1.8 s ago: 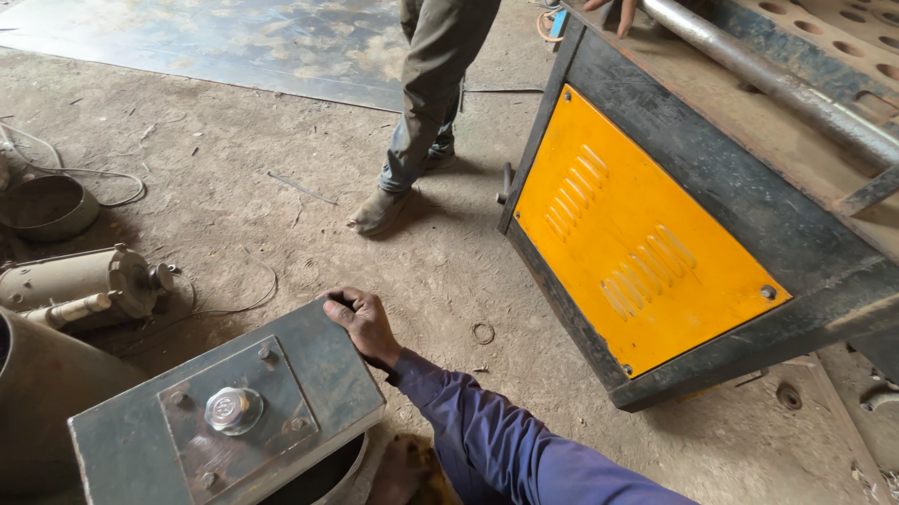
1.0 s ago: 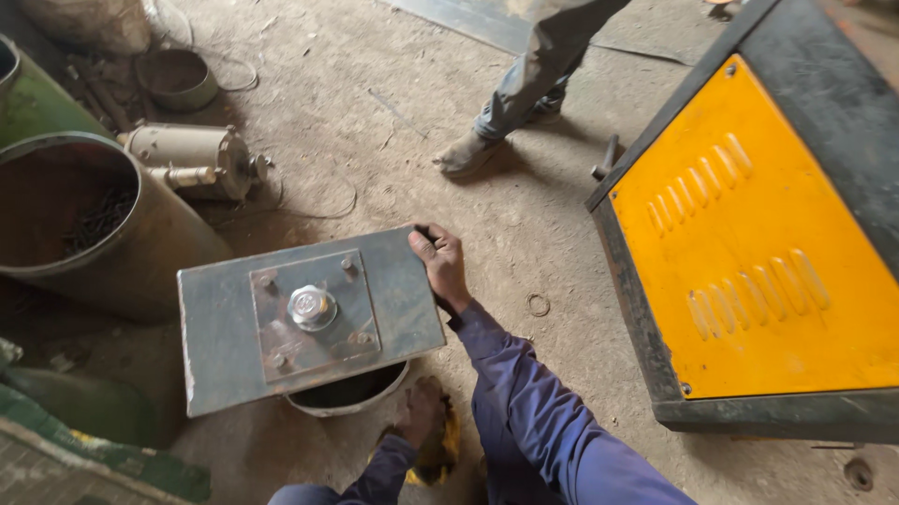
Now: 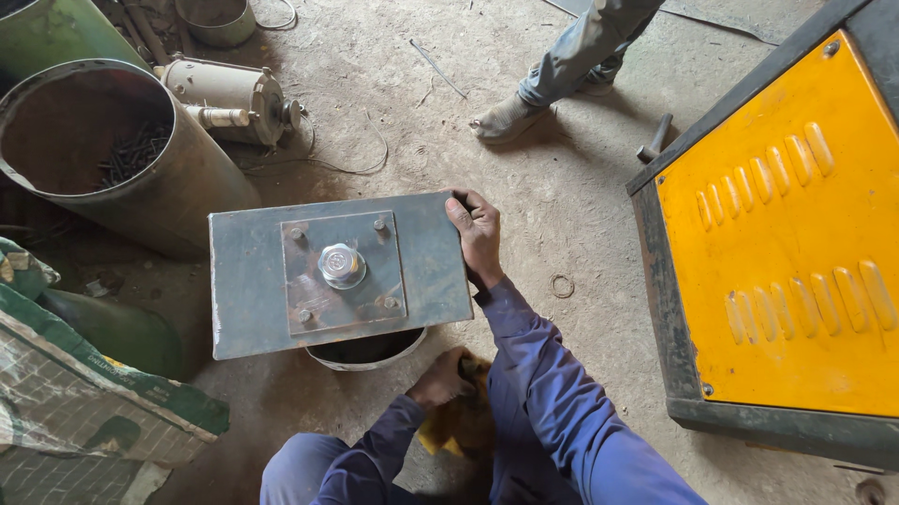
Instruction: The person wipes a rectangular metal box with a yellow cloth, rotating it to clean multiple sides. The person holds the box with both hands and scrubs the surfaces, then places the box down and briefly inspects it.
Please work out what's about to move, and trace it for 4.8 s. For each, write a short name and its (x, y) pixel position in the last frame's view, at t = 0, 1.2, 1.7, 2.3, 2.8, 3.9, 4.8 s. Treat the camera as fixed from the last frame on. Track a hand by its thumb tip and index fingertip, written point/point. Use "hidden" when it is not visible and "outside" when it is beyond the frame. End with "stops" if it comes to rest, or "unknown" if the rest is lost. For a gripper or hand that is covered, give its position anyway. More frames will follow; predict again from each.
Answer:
grey rectangular metal box with silver cap: (340, 274) (341, 271) (342, 269) (348, 261) (351, 259) (348, 264) (350, 268)
yellow cloth: (458, 414) (469, 378) (369, 358) (446, 347) (443, 333) (416, 354) (392, 359)
left hand: (473, 390)/(472, 364) (453, 371)/(445, 348) (354, 353)/(323, 355) (434, 337)/(422, 324) (466, 323)/(460, 309) (409, 325)/(383, 321) (341, 335)/(335, 331)

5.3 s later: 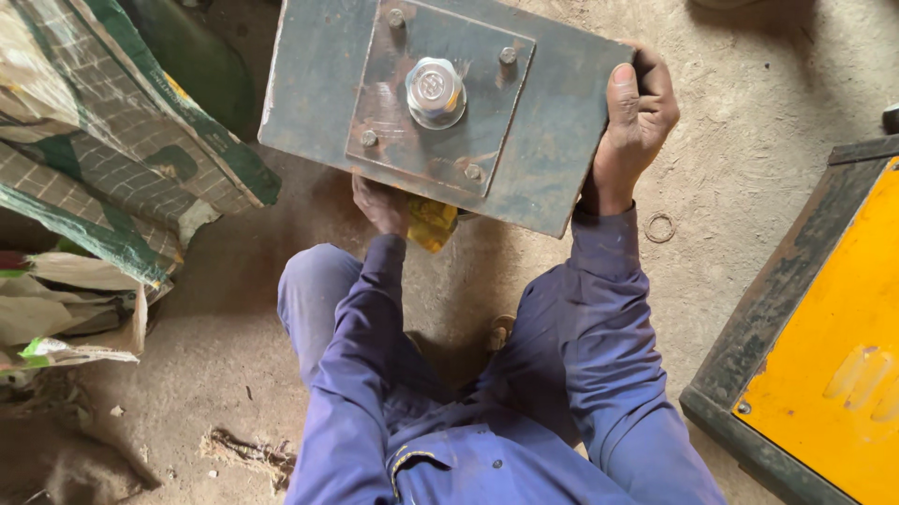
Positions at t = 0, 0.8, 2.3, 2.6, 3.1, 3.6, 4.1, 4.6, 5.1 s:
yellow cloth: (428, 222) (418, 216) (451, 225) (365, 209) (381, 211) (321, 174) (383, 202) (471, 234) (462, 227)
left hand: (380, 166)/(371, 156) (377, 170)/(372, 166) (471, 216)/(456, 199) (345, 169)/(315, 162) (333, 161)/(331, 160) (294, 152)/(277, 158) (370, 171)/(336, 155) (497, 227)/(471, 213) (495, 237)/(504, 218)

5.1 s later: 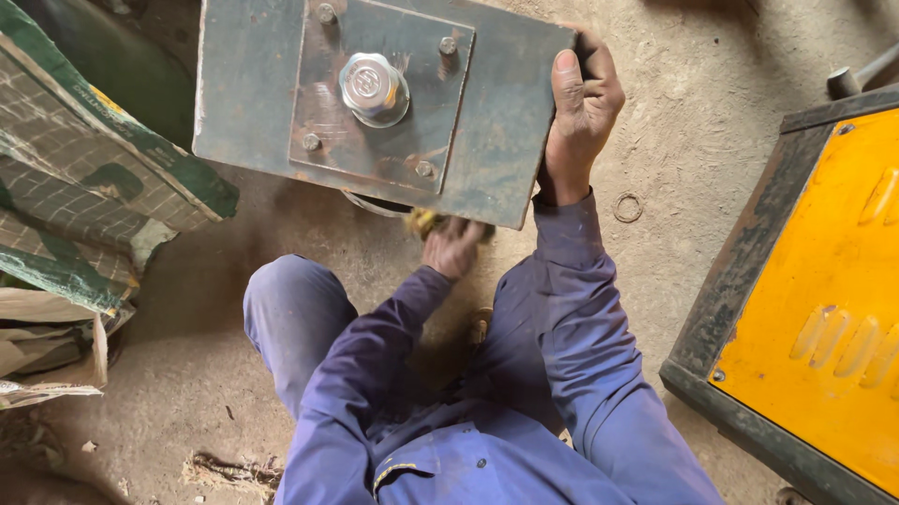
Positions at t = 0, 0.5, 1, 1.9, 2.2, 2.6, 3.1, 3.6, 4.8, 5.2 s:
yellow cloth: (433, 223) (408, 239) (428, 229) (402, 232) (402, 233) (401, 233) (397, 222) (334, 191) (384, 203) (382, 197)
left hand: (467, 230)/(475, 211) (369, 213)/(370, 185) (407, 232)/(414, 200) (372, 196)/(383, 190) (372, 194)/(382, 189) (372, 195)/(382, 191) (353, 186)/(364, 185) (295, 184)/(311, 166) (379, 198)/(358, 189) (357, 194)/(337, 156)
right hand: (564, 59)/(558, 36) (560, 55)/(554, 35) (558, 57)/(547, 74) (560, 70)/(565, 101) (562, 75)/(572, 89) (562, 78)/(574, 90) (562, 55)/(562, 82) (563, 53)/(568, 87) (572, 57)/(565, 33) (570, 55)/(563, 34)

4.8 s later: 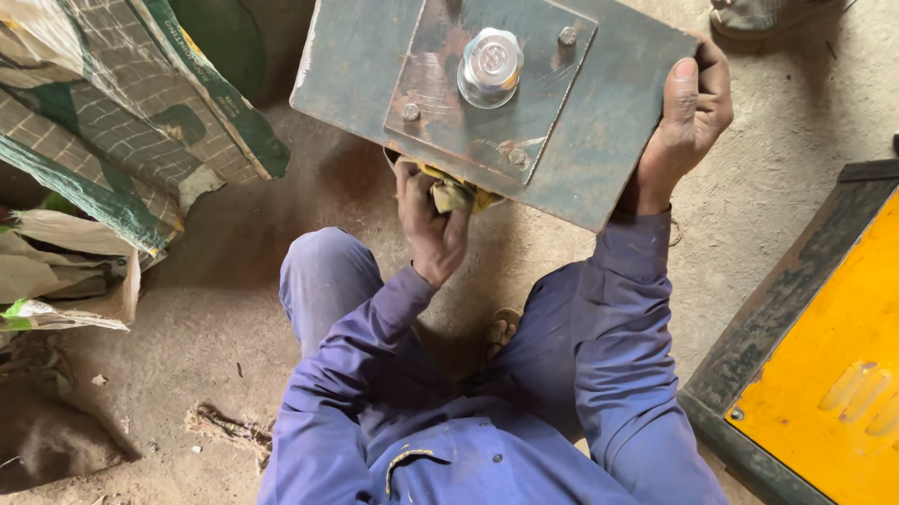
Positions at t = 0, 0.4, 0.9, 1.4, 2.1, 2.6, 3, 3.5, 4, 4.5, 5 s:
grey rectangular metal box with silver cap: (489, 81) (483, 84) (476, 89) (465, 87) (473, 88) (472, 93) (464, 94) (468, 84) (474, 89) stops
yellow cloth: (452, 189) (439, 185) (330, 161) (392, 181) (405, 187) (437, 195) (508, 235) (543, 240) (543, 242) (384, 174) (428, 187)
left hand: (447, 184)/(430, 171) (414, 178)/(402, 136) (363, 177)/(330, 156) (422, 166)/(408, 154) (383, 148)/(372, 131) (485, 198)/(477, 185) (533, 218)/(537, 213) (548, 238)/(534, 230) (547, 244)/(529, 231) (364, 163)/(347, 155) (409, 170)/(421, 155)
right hand: (686, 68)/(679, 42) (684, 65)/(677, 43) (671, 72)/(668, 45) (663, 67)/(647, 62) (670, 70)/(670, 37) (674, 69)/(660, 58) (672, 78)/(655, 95) (671, 73)/(653, 94) (675, 74)/(658, 68) (677, 79)/(672, 46) (673, 78)/(674, 42)

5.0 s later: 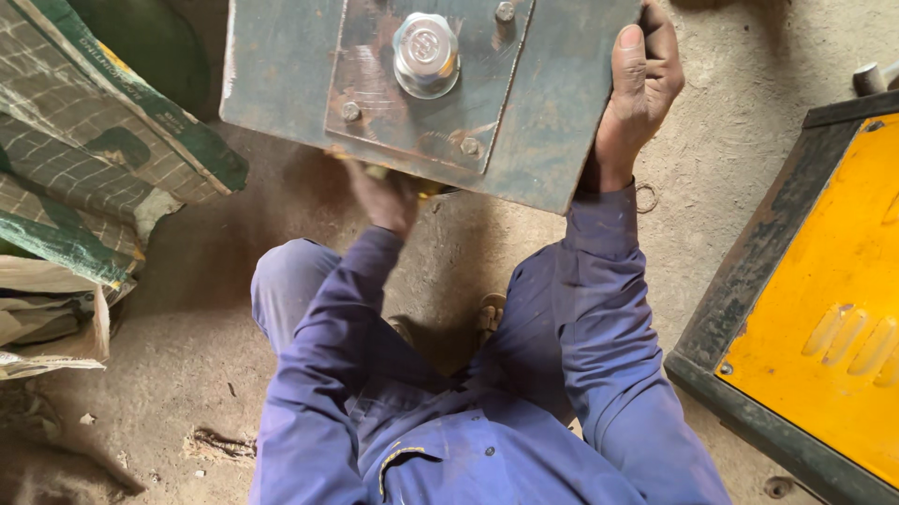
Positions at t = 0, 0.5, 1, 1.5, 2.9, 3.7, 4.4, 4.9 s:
grey rectangular metal box with silver cap: (426, 73) (431, 71) (416, 75) (412, 52) (423, 70) (425, 76) (421, 85) (421, 72)
yellow cloth: (393, 175) (354, 181) (446, 203) (470, 202) (492, 216) (500, 228) (329, 195) (366, 176)
left hand: (371, 159)/(383, 141) (322, 153)/(305, 148) (437, 180)/(427, 169) (468, 189)/(469, 170) (513, 223)/(505, 202) (512, 230)/(495, 221) (286, 154)/(277, 152) (337, 155)/(351, 132)
right hand: (631, 38)/outside (633, 35)/(623, 8) (623, 42)/(605, 38) (645, 35)/(662, 14) (633, 50)/(628, 20) (633, 48)/(628, 16) stops

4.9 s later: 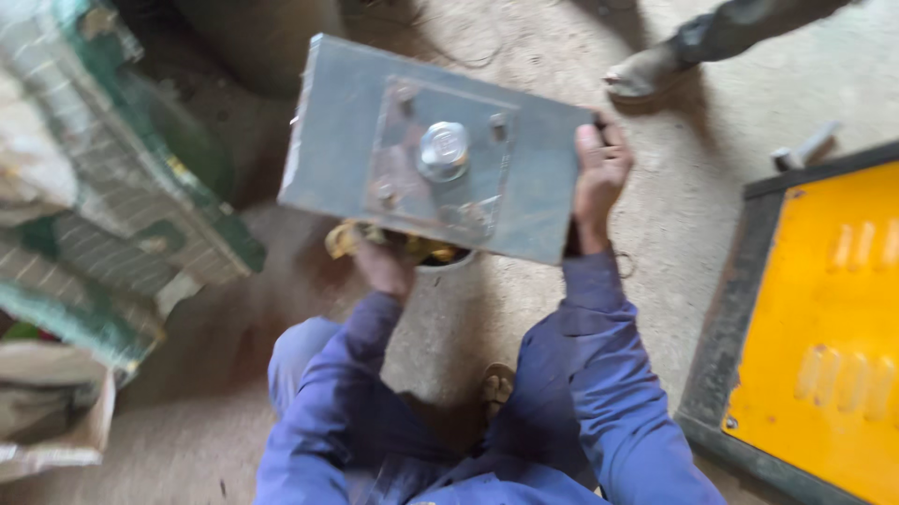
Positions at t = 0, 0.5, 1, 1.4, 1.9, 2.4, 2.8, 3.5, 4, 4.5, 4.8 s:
grey rectangular metal box with silver cap: (440, 157) (467, 154) (468, 152) (463, 152) (454, 153) (452, 155) (454, 157) (463, 154) (461, 153) (447, 153) (430, 151)
yellow cloth: (386, 243) (414, 247) (303, 228) (322, 215) (361, 238) (419, 254) (443, 263) (364, 238) (328, 226) (300, 219) (387, 248)
left hand: (363, 226)/(373, 208) (434, 241)/(410, 225) (366, 221)/(338, 212) (380, 225)/(351, 221) (438, 244)/(417, 225) (495, 271)/(488, 258) (497, 275)/(489, 264) (360, 224)/(353, 220) (346, 212)/(325, 200) (378, 214)/(321, 209) (476, 252)/(449, 231)
right hand: (588, 128)/(582, 115) (599, 125)/(588, 104) (601, 123)/(588, 100) (597, 122)/(583, 101) (589, 119)/(576, 98) (585, 120)/(571, 100) (583, 122)/(571, 99) (584, 124)/(572, 105) (594, 124)/(581, 106) (590, 128)/(586, 111) (582, 127)/(575, 111)

